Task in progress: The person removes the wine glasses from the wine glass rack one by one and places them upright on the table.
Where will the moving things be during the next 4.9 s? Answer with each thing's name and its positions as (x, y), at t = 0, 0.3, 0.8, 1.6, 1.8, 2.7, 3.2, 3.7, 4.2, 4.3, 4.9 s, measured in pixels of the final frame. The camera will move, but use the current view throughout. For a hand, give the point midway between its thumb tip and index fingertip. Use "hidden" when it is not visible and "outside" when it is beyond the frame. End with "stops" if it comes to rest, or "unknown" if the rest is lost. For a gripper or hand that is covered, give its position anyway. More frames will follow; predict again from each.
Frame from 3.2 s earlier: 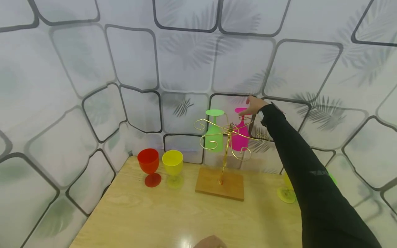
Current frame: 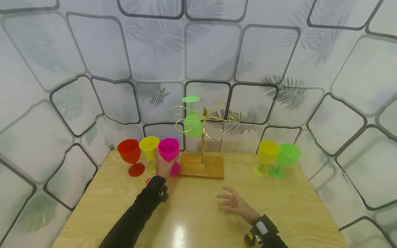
left hand: (170, 150) (169, 150) (170, 149) (186, 184) (193, 193) (200, 211) stops
right hand: (224, 196) (223, 197) (222, 198) (221, 200) (222, 167) (190, 101) (189, 100) (194, 97) (196, 99) (198, 99) (194, 98)

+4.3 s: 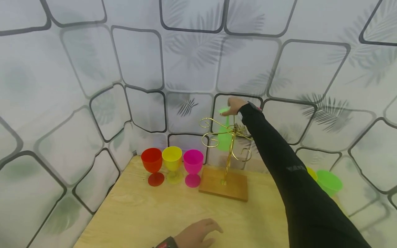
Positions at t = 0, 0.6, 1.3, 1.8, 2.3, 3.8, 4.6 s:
green plastic wine glass: (225, 133) (223, 135) (186, 134) (182, 168) (237, 204) (228, 205) (231, 211)
left hand: (219, 237) (221, 236) (218, 236) (225, 241) (226, 245) (230, 201) (234, 212)
right hand: (225, 111) (221, 110) (184, 112) (180, 146) (237, 184) (248, 213) (231, 210)

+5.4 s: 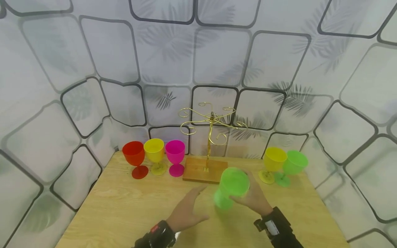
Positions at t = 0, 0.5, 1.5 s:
green plastic wine glass: (231, 188) (246, 160) hidden
right hand: (234, 181) (249, 153) unknown

